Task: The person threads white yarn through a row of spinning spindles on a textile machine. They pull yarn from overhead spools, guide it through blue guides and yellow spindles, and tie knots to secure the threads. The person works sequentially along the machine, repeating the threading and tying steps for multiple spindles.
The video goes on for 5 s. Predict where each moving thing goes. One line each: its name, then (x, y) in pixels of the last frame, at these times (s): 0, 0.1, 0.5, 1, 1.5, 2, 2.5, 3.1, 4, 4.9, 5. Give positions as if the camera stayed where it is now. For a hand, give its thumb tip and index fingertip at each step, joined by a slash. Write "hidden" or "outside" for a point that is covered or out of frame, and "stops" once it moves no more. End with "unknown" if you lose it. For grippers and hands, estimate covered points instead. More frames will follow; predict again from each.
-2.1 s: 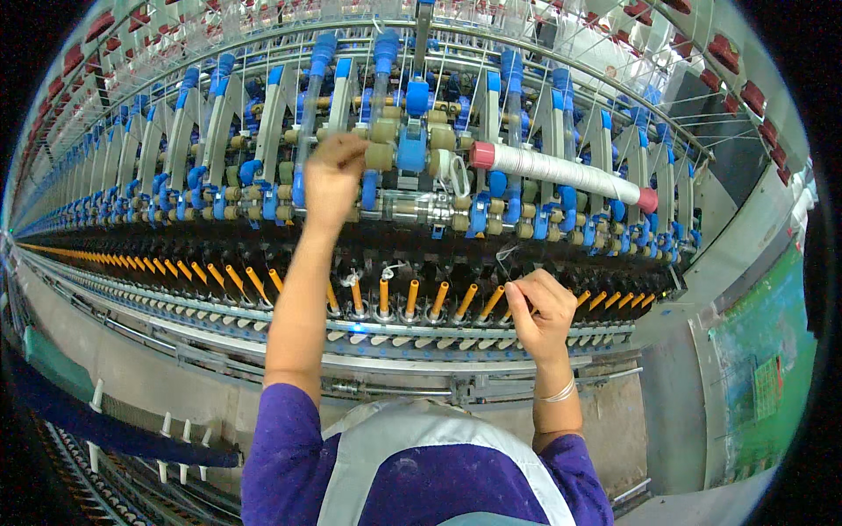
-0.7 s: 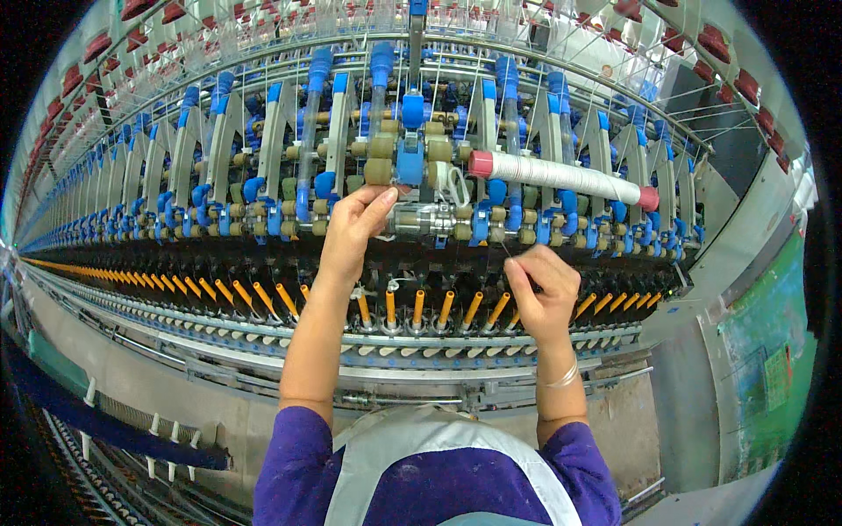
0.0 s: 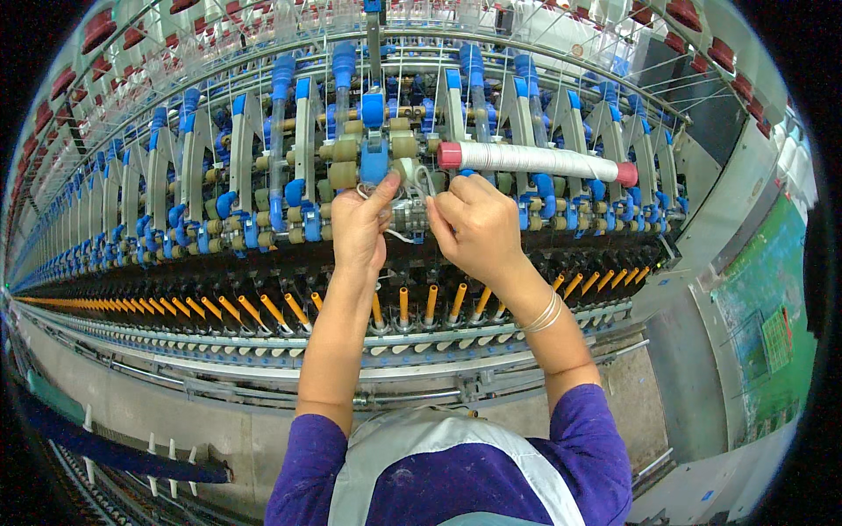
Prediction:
small metal hook tool: (430, 192) (433, 208) (421, 187) (443, 203) (449, 205) hidden hidden (546, 402) (480, 426) hidden hidden
tangled wad of white fiber: (420, 180) (416, 183) (412, 178) (424, 183) (426, 183) (425, 184) (452, 197) hidden hidden hidden hidden
short white fiber strand: (393, 233) (393, 235) (395, 236) (399, 235) (402, 235) (413, 234) (445, 235) hidden hidden hidden hidden
left hand: (394, 175)/(385, 188) (396, 176)/(386, 189) (395, 176)/(388, 193) (397, 172)/(393, 189) (397, 170)/(393, 191) (395, 170)/(396, 194) (425, 165)/(440, 185) (383, 440)/(386, 446) (401, 410)/(399, 408) (381, 369)/(377, 362) (360, 336)/(349, 327)
right hand: (435, 205)/(452, 217) (452, 215)/(469, 231) (427, 202)/(444, 212) (450, 214)/(467, 225) (453, 210)/(471, 227) (438, 196)/(456, 205) (486, 198)/(482, 208) (535, 380)/(529, 388) (483, 428)/(496, 428) (419, 421)/(423, 420) (410, 410)/(413, 406)

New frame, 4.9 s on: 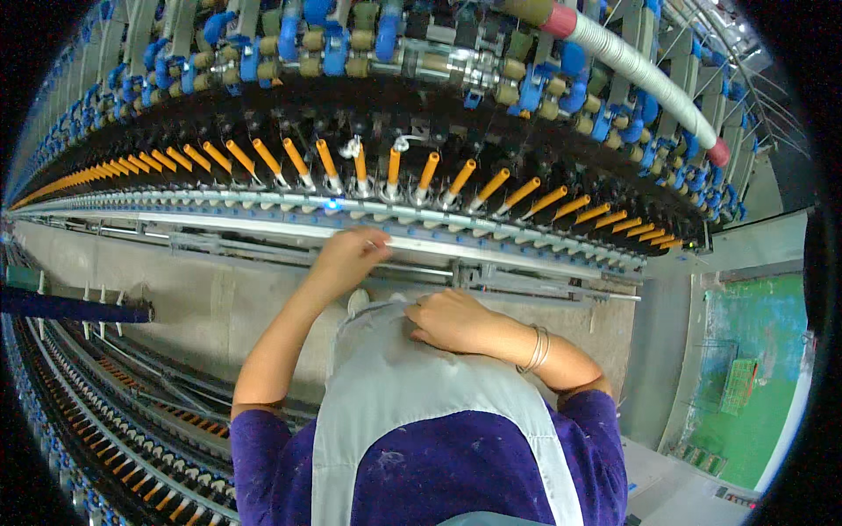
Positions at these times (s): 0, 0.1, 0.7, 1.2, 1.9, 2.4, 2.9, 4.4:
left hand: (387, 249)/(383, 239) (369, 203)/(357, 189) (359, 134)/(363, 148) (367, 175)/(359, 177) (356, 137)/(360, 149) (353, 145)/(354, 150) (369, 159)/(367, 168) (388, 140)/(389, 140)
right hand: (419, 324)/(423, 322) (412, 309)/(415, 303) (422, 231)/(423, 242) (412, 286)/(410, 279) (422, 297)/(422, 290) (436, 327)/(431, 322) (437, 312)/(439, 309) (430, 315)/(417, 316)

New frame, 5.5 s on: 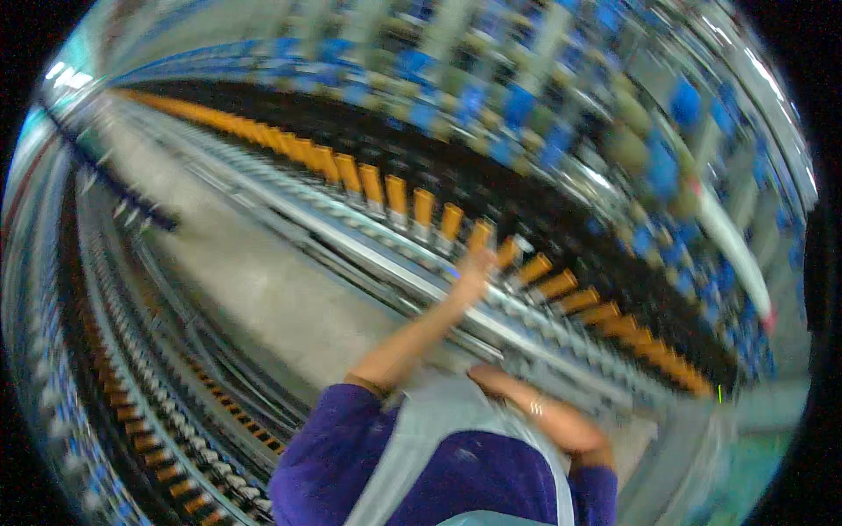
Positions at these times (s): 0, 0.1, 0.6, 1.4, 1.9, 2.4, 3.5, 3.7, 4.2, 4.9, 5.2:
small metal hook tool: hidden hidden hidden hidden hidden hidden (501, 270) (524, 280) (533, 253) hidden hidden
small white fiber tuft: hidden (495, 237) (489, 234) (477, 228) (431, 302) hidden hidden hidden hidden hidden hidden
left hand: (488, 263)/(495, 258) (498, 264)/(500, 263) (470, 241)/(474, 236) (464, 242)/(461, 245) (434, 293)/(437, 293) (437, 287)/(443, 285) (495, 217)/(492, 225) (487, 242)/(482, 248) (520, 249)/(508, 254) (516, 227)/(522, 236) (512, 227)/(508, 233)
right hand: (465, 378)/(472, 381) (471, 372)/(473, 373) (493, 384)/(486, 377) (502, 240)/(503, 224) (495, 299)/(496, 296) (486, 252)/(497, 231) (502, 280)/(499, 277) (522, 293)/(519, 289) (534, 265)/(527, 268) (538, 285)/(532, 284) (547, 314)/(544, 310)

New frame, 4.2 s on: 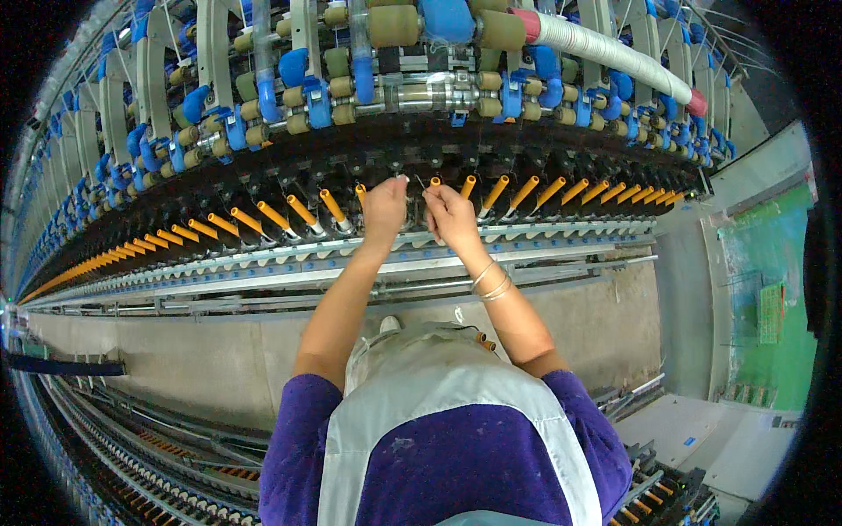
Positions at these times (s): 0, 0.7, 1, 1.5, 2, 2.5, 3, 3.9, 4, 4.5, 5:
left hand: (408, 188)/(402, 199) (393, 171)/(405, 175) (389, 174)/(390, 182) (427, 295)/(419, 295) (407, 348)/(405, 334) (396, 232)/(392, 214) (404, 157)/(380, 130) (395, 134)/(399, 126) (399, 135)/(395, 126) (375, 164)/(397, 152) (405, 347)/(406, 351)
right hand: (430, 194)/(426, 201) (445, 210)/(440, 212) (472, 229)/(468, 227) (480, 225)/(474, 225) (556, 310)/(562, 313) (472, 342)/(475, 339) (469, 336)/(467, 332) (481, 324)/(479, 327) (478, 326)/(476, 327) (499, 322)/(487, 320) (417, 102)/(409, 89)

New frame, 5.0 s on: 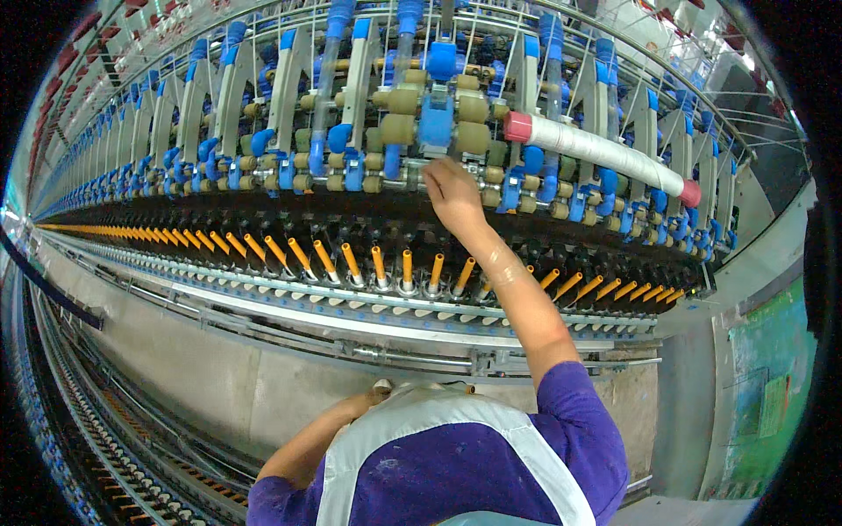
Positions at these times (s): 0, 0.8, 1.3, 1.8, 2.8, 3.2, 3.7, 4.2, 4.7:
drafting arm with blue cradle and olive rollers: (438, 103) (438, 103) (438, 103) (438, 103) (438, 103) (438, 103) (451, 92) (441, 83) (429, 73)
left hand: (385, 400)/(386, 405) (385, 402)/(385, 404) (366, 349)/(364, 333) (351, 218)/(351, 218) (434, 120)/(431, 119) (417, 166)/(419, 173) (451, 187)/(437, 130) (512, 124)/(509, 69) (363, 88)/(368, 86)
right hand: (433, 184)/(428, 172) (421, 166)/(416, 158) (420, 175)/(411, 161) (485, 157)/(479, 151) (447, 136)/(441, 135) (490, 269)/(487, 260) outside (409, 102)/(427, 87) (421, 134)/(422, 145)

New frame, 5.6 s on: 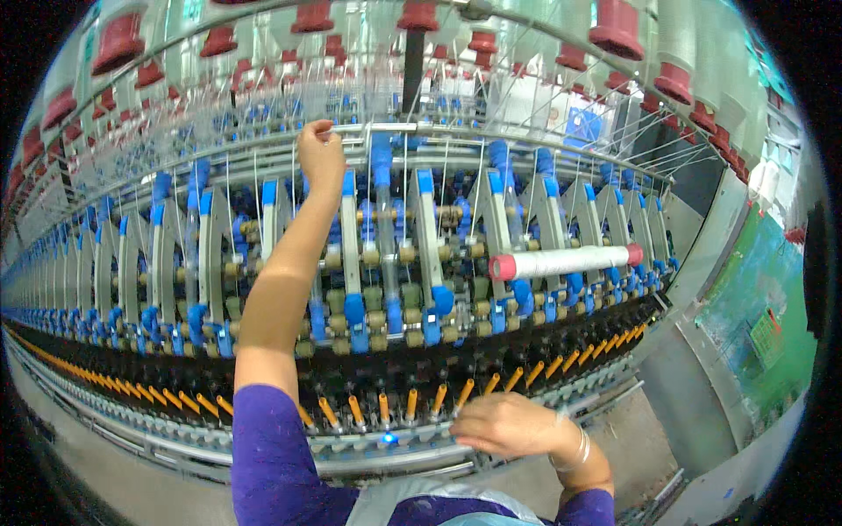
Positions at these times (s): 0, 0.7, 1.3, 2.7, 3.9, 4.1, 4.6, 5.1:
long white roving strand: hidden outside (276, 54) (292, 40) (304, 136) (318, 183) (254, 178) (291, 202)
left hand: (334, 136)/(331, 122) outside unknown
right hand: (469, 444)/(473, 432) (399, 298)/(392, 284) outside outside (310, 112)/(336, 145) (332, 116)/(331, 107) (273, 216)/(265, 204) (303, 197)/(300, 194)

